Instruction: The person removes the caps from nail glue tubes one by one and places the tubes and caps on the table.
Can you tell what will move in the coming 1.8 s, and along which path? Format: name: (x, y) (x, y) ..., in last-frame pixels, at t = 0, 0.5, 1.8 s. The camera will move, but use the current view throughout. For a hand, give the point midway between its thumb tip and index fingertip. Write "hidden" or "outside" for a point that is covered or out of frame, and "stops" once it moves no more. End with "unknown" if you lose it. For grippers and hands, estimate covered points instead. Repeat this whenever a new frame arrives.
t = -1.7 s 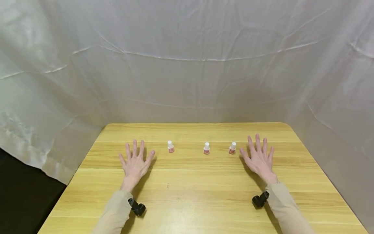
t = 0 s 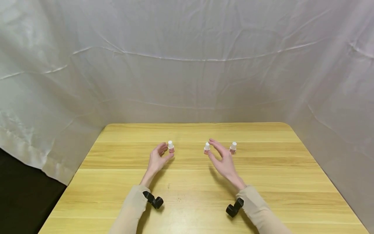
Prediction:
small nail glue bottle with pink label: (171, 150) (172, 150) (182, 155)
white nail glue cap with brush: (170, 143) (171, 143) (181, 149)

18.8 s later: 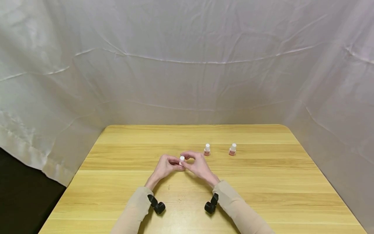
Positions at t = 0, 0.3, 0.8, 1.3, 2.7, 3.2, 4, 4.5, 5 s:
small nail glue bottle with pink label: (182, 165) (182, 165) (182, 165) (182, 165) (179, 164) (177, 163) (172, 162) (169, 160) (167, 158)
white nail glue cap with brush: (182, 159) (182, 158) (182, 158) (183, 157) (190, 149) (191, 150) (189, 153) (187, 154) (182, 154)
left hand: (185, 166) (185, 166) (185, 166) (184, 166) (182, 165) (179, 165) (175, 164) (172, 162) (170, 160)
right hand: (182, 159) (182, 159) (182, 158) (182, 157) (190, 148) (191, 149) (188, 152) (187, 154) (182, 156)

